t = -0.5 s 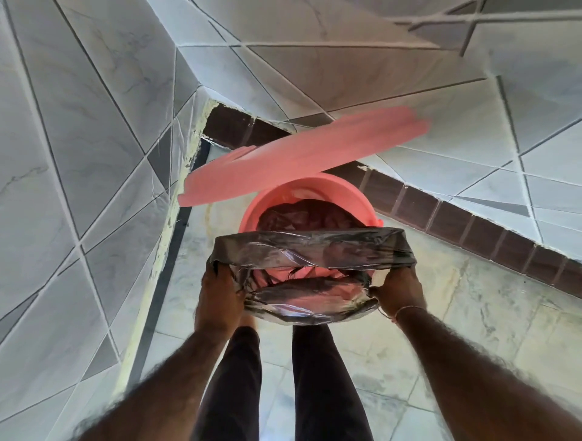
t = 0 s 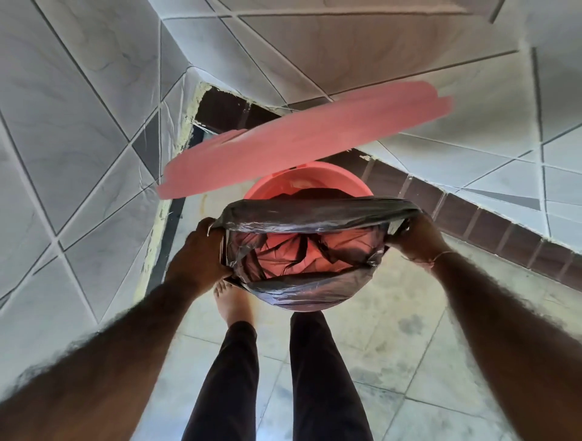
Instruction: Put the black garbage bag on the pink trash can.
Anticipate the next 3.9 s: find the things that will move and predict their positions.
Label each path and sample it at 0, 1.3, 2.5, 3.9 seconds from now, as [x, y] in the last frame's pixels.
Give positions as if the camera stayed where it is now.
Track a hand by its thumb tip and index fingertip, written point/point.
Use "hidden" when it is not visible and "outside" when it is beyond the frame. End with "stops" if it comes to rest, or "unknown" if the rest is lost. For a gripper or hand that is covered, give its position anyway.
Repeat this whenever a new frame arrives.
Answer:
black garbage bag: [307, 252] [307, 235] [309, 235] [301, 288]
pink trash can lid: [305, 139] [305, 139] [305, 139] [318, 212]
left hand: [237, 275]/[227, 228] [248, 177]/[253, 200] [242, 273]/[258, 260] [191, 211]/[202, 207]
right hand: [375, 237]/[380, 217] [360, 156]/[351, 191] [353, 295]/[348, 284] [440, 169]/[424, 164]

